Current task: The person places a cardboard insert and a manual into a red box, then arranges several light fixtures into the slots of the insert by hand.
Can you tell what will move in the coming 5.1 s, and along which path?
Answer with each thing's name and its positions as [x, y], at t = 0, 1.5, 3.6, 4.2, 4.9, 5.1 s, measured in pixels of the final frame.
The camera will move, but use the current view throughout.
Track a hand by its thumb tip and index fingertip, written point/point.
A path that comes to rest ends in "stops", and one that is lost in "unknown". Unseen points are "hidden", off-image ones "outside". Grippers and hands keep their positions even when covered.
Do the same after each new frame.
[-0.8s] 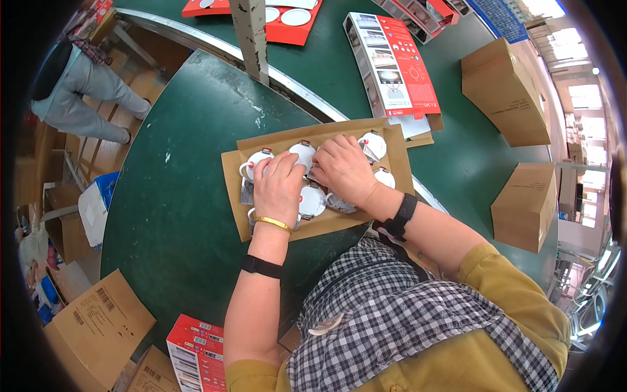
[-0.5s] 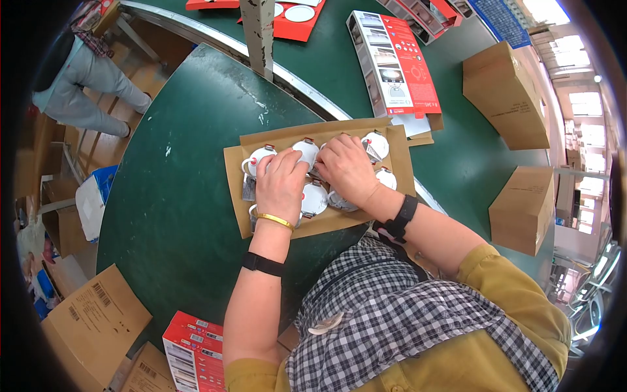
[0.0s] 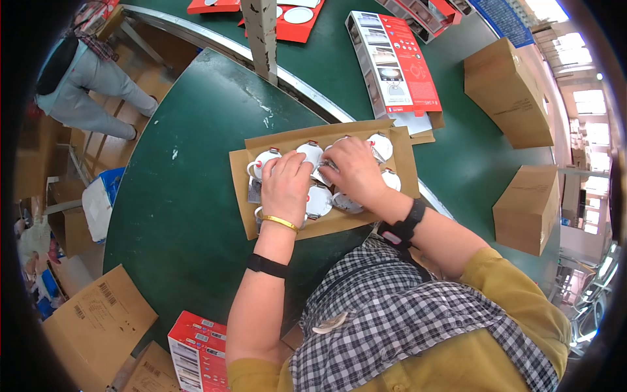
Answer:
round white light fixture: [311, 157] [321, 167] stops
round white light fixture: [318, 201] [320, 205] [324, 213] stops
left hand: [305, 178]/[309, 167] [319, 237]/[324, 228] unknown
right hand: [325, 168]/[327, 159] [337, 219]/[338, 214] [340, 229]/[340, 224] [344, 232]/[343, 227] [342, 236]/[342, 233] [342, 237]/[343, 235]

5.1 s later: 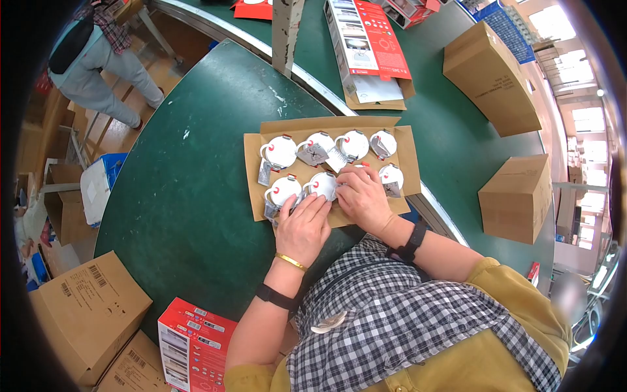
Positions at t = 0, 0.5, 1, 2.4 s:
round white light fixture: [319, 147] [319, 147] [318, 145] [348, 143]
right hand: [342, 197]/[343, 194] [343, 198]/[343, 193] [317, 166]/[313, 158] [431, 177]/[433, 168]

